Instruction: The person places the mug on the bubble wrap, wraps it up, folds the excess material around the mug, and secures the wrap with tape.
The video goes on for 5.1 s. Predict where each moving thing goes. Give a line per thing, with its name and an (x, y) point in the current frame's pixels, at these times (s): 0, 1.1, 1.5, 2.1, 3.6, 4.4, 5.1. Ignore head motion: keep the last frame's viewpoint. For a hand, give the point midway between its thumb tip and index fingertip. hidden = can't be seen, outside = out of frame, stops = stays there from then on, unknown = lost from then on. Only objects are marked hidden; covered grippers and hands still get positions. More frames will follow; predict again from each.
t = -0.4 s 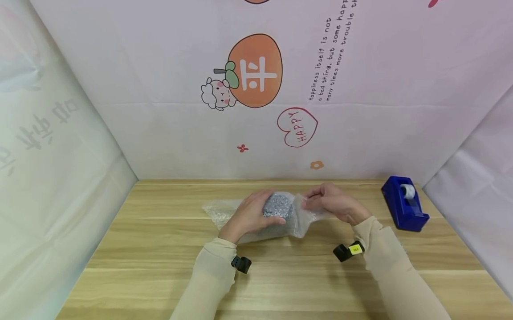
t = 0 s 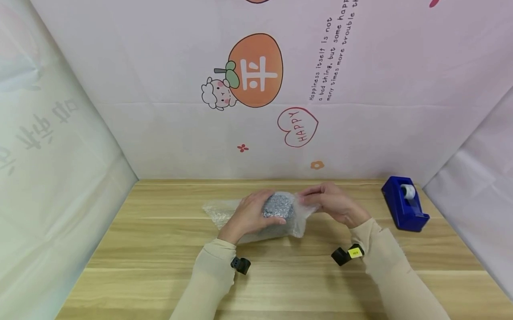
left hand: (285, 205) (285, 205) (284, 205) (281, 203) (272, 201) (271, 200) (266, 200)
right hand: (305, 199) (295, 195) (291, 195) (281, 207) (283, 200) (279, 201) (277, 202)

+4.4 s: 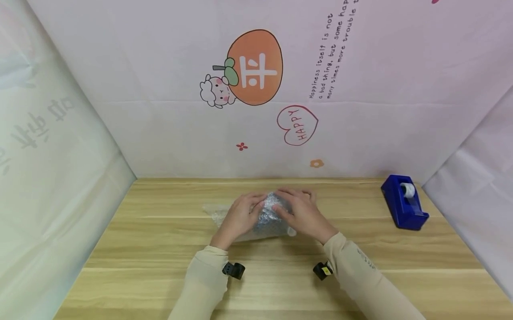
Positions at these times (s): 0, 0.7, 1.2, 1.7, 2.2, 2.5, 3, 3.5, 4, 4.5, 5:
left hand: (271, 199) (265, 199) (254, 211) (256, 214) (250, 221) (249, 221) (251, 230) (244, 214) (238, 227) (238, 220) (242, 206)

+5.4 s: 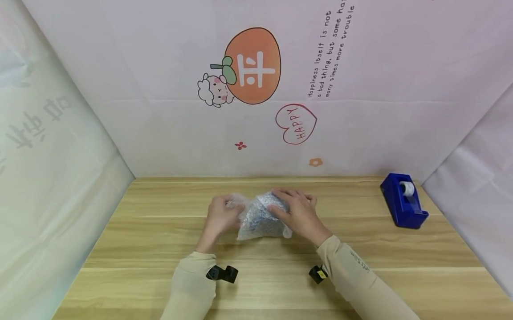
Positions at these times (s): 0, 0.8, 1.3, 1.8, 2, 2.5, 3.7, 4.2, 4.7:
left hand: (247, 203) (266, 201) (265, 195) (269, 196) (270, 197) (274, 202) (274, 210) stops
right hand: (275, 199) (275, 200) (277, 201) (282, 209) (281, 209) (281, 210) (282, 211) (283, 206) (277, 204)

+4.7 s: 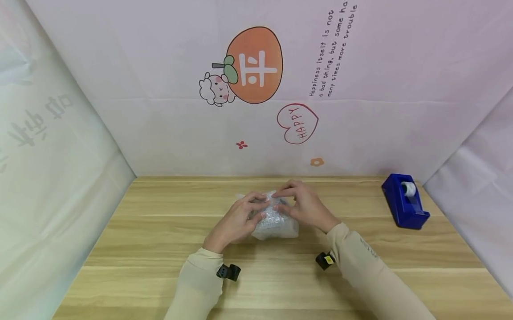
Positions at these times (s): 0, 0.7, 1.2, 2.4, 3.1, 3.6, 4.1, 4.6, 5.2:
right hand: (278, 203) (279, 203) (279, 203) (279, 205) (349, 193) (422, 207) (420, 211) (426, 208) (427, 210)

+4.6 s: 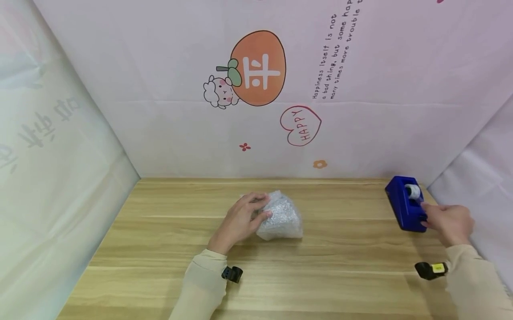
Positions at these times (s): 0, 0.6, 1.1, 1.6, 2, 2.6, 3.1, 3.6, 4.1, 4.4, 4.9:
strip of clear tape: (420, 203) (421, 205) (422, 207) (422, 208) (422, 209) (423, 216) stops

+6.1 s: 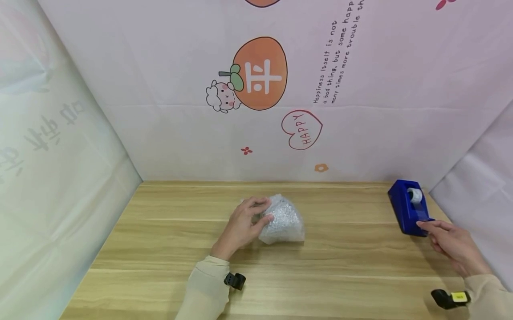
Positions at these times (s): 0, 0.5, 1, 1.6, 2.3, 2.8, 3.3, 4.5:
strip of clear tape: (422, 220) (420, 223) (419, 226) (401, 222) (343, 207) (301, 206) (280, 204) (275, 206)

